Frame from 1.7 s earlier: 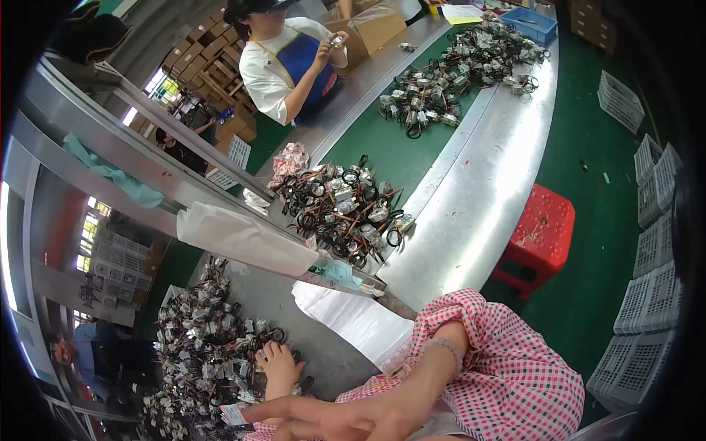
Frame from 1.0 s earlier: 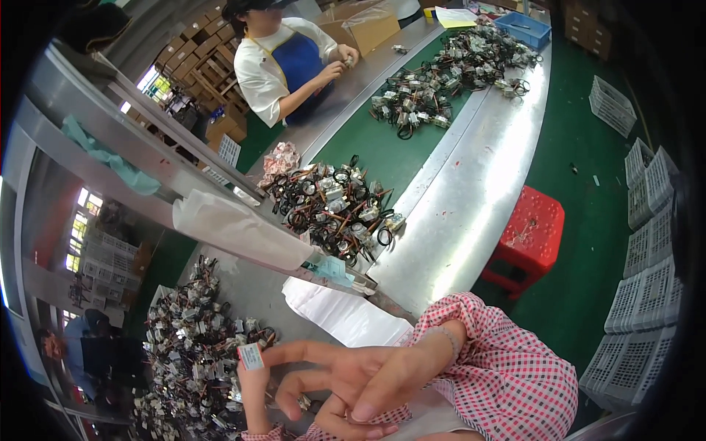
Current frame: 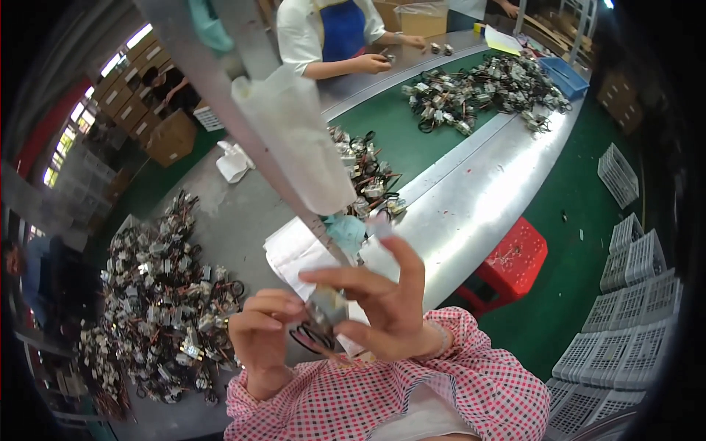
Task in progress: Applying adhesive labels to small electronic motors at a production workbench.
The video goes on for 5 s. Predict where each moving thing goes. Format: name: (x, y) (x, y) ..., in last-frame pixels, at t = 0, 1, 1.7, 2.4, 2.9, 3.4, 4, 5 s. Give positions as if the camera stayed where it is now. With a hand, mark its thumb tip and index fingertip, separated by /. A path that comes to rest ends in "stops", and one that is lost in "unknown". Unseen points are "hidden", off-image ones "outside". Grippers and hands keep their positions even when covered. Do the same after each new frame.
small metal motor with coiled black lead: (325, 306) (347, 305) (348, 284) (348, 280) (350, 278) (347, 279) (325, 270) (379, 289)
small red-edged adhesive label: (381, 226) (405, 296) (367, 296) (362, 295) (362, 294) (362, 293) (339, 271) hidden
left hand: (304, 378)/(275, 322) (345, 330)/(309, 270) (343, 300)/(325, 251) (345, 298)/(326, 252) (346, 298)/(328, 253) (344, 298)/(329, 253) (335, 288)/(301, 255) (387, 313)/(365, 275)
right hand: (340, 326)/(382, 228) (412, 303)/(411, 287) (372, 299)/(374, 290) (369, 299)/(371, 291) (369, 299)/(371, 294) (368, 299)/(373, 291) (361, 287)/(361, 268) (399, 311)/(398, 283)

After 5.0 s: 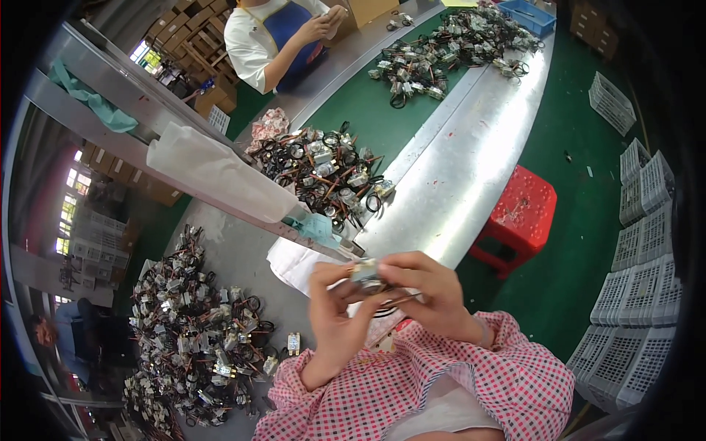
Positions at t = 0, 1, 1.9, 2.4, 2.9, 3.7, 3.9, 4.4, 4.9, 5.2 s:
small metal motor with coiled black lead: (367, 276) (371, 199) hidden hidden hidden hidden hidden hidden hidden hidden
long white strip of label sheets: (298, 265) (298, 265) (298, 265) (335, 289) (313, 289) (302, 289) (292, 285) (262, 285) (269, 281) (283, 272)
left hand: (382, 298)/(350, 264) (520, 256)/(464, 138) (551, 435)/(566, 423) outside outside (295, 285)/(286, 275) (290, 292)/(278, 278) (267, 286)/(264, 280) (272, 284)/(272, 271) (282, 278)/(281, 263)
right hand: (394, 293)/(382, 267) (376, 204)/(371, 195) outside (417, 316)/(388, 294) (385, 315)/(370, 290) (328, 290)/(329, 253) (325, 292)/(326, 273) (279, 281)/(278, 272) (296, 274)/(295, 265) (322, 262)/(317, 253)

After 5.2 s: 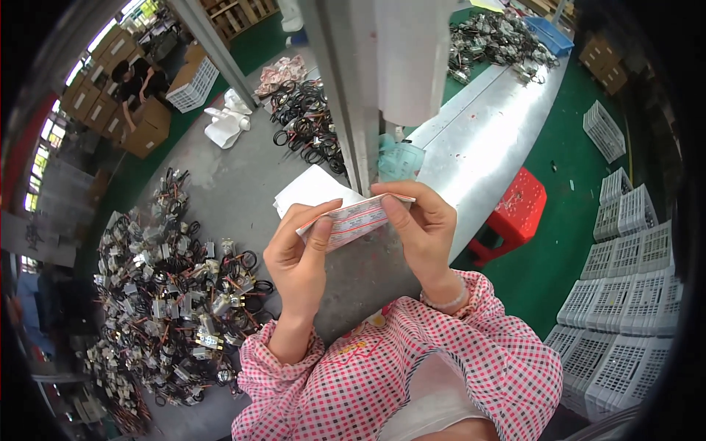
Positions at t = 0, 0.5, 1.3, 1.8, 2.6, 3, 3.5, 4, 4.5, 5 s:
small metal motor with coiled black lead: hidden hidden hidden hidden hidden hidden hidden (222, 234) (189, 210) (297, 240)
long white strip of label sheets: (336, 212) (341, 214) (328, 223) (324, 229) (323, 233) (331, 233) (351, 245) stops
small red-edged adhesive label: hidden hidden hidden hidden hidden hidden (444, 294) (478, 260) (473, 245) (467, 225)
small red-edged adhesive label: hidden hidden hidden hidden hidden hidden (436, 277) (470, 238) (481, 226) (468, 195)
small red-edged adhesive label: hidden hidden hidden hidden hidden hidden (425, 229) (457, 192) (472, 182) (474, 151)
small red-edged adhesive label: hidden hidden hidden hidden (282, 187) (331, 192) (447, 207) (478, 173) (491, 164) (498, 136)
left hand: (332, 220)/(333, 201) (329, 220)/(327, 219) (311, 224)/(313, 219) (322, 233)/(321, 225) (328, 237)/(332, 239) (322, 232)/(325, 242) (230, 249)/(222, 246) (234, 241)/(217, 235) (197, 212)/(194, 213) (280, 243)/(291, 208)
right hand: (387, 203)/(380, 192) (389, 205)/(383, 189) (388, 214)/(383, 205) (357, 218)/(312, 197) (346, 228)/(291, 191) (366, 245)/(330, 196) (452, 293)/(445, 204) (487, 257)/(472, 177) (498, 240)/(484, 170) (482, 232)/(490, 144)

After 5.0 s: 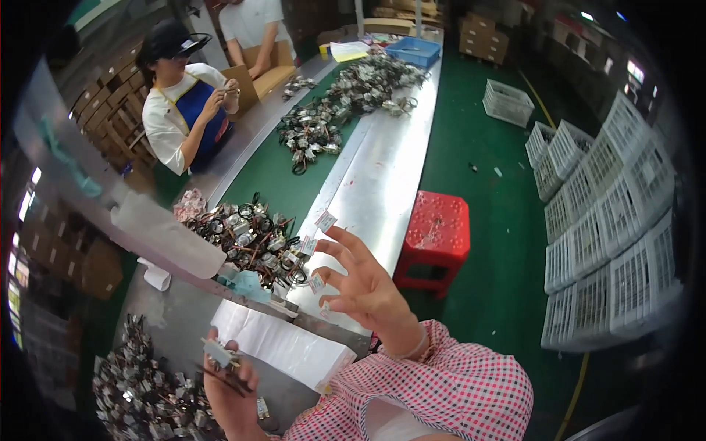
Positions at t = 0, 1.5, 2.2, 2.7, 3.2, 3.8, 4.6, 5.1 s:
small metal motor with coiled black lead: (219, 354) (249, 343) (243, 344) (241, 345) (239, 346) (251, 240) (262, 190) hidden
small red-edged adhesive label: (325, 308) (263, 349) (255, 351) (253, 351) (249, 348) hidden hidden hidden
small red-edged adhesive label: (316, 283) (263, 319) (257, 322) (254, 323) (310, 287) (372, 245) (350, 250) (321, 295)
small red-edged adhesive label: (308, 245) (267, 265) (261, 271) (261, 273) (333, 262) (412, 248) (386, 226) (308, 234)
small red-edged adhesive label: (325, 220) (287, 250) (279, 262) (279, 267) (287, 287) (439, 264) (404, 231) (333, 208)
left hand: (204, 359)/(210, 331) (248, 367)/(216, 314) (247, 367)/(214, 320) (246, 366)/(212, 321) (242, 363)/(208, 327) (147, 257)/(133, 243) (261, 194)/(259, 185) (272, 200)/(283, 201)
right hand: (336, 309)/(329, 226) (280, 348)/(290, 256) (274, 350)/(279, 267) (270, 347)/(276, 272) (270, 336)/(278, 306) (363, 293)/(435, 256) (355, 263)/(398, 223) (356, 279)/(334, 207)

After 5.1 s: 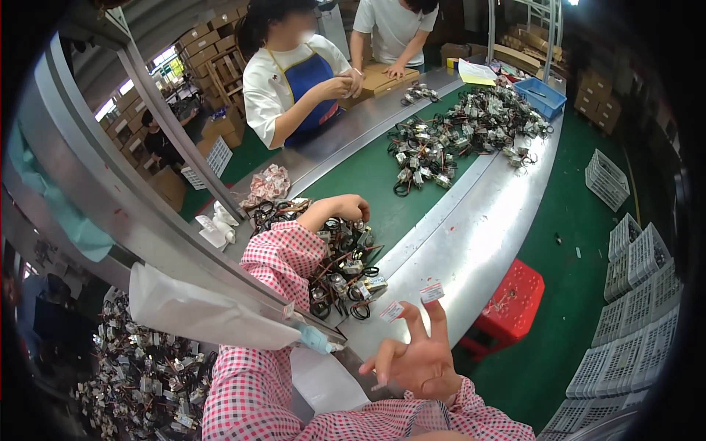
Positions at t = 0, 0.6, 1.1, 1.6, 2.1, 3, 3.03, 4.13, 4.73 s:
small metal motor with coiled black lead: (259, 417) (259, 417) (265, 417) outside outside outside outside outside outside
small red-edged adhesive label: (378, 387) (429, 439) outside (343, 427) (324, 426) (343, 428) (341, 426) (330, 431) (327, 430)
small red-edged adhesive label: (392, 312) (415, 363) (385, 398) (336, 373) (335, 365) (366, 360) (364, 358) (364, 366) (360, 364)
small red-edged adhesive label: (431, 292) (458, 331) (429, 370) (375, 363) (376, 345) (424, 330) (421, 328) (419, 342) (415, 338)
left hand: (353, 215)/(365, 219) (233, 377)/(227, 368) (273, 419)/(259, 409) (211, 405)/(185, 371) (220, 411)/(250, 369) (300, 427)/(284, 369) (299, 425)/(283, 370) (302, 419)/(283, 376) (300, 416)/(280, 371)
right hand: (423, 385)/(432, 287) (454, 427)/(447, 322) outside/(415, 359) outside/(379, 343) (335, 430)/(384, 334) (359, 433)/(427, 318) (357, 432)/(424, 318) (344, 435)/(422, 333) (342, 431)/(416, 334)

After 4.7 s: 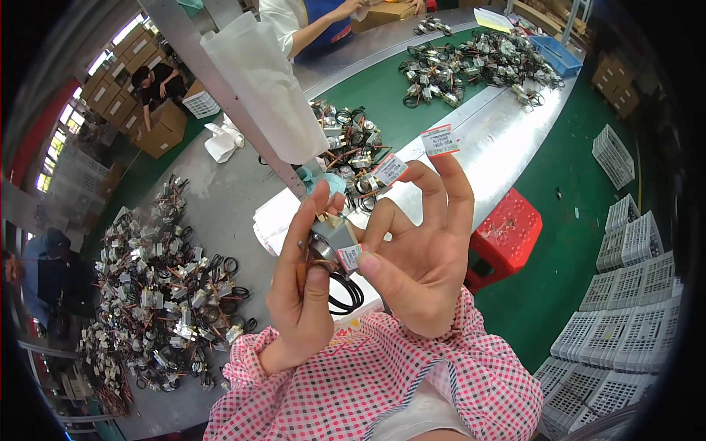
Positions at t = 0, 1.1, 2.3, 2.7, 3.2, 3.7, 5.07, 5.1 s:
small metal motor with coiled black lead: hidden hidden hidden hidden (219, 271) (217, 273) (279, 240) (280, 240)
small red-edged adhesive label: (389, 169) (383, 171) (414, 233) (444, 227) (403, 244) (355, 253) (329, 251) (322, 252)
small red-edged adhesive label: (440, 140) (425, 146) (433, 259) (467, 249) (439, 254) (397, 268) (385, 160) (366, 157)
left hand: (317, 261)/(304, 195) (316, 259)/(306, 197) (225, 136)/(221, 121) (315, 139)/(316, 109) (237, 297)/(228, 282) (206, 277)/(207, 269) (258, 265)/(251, 224) (263, 264)/(250, 222)
right hand: (366, 259)/(439, 147) (359, 257)/(428, 148) (366, 269)/(441, 242) (397, 255)/(472, 232) (370, 271)/(442, 241) (346, 283)/(411, 259) (337, 259)/(403, 163) (330, 257)/(387, 156)

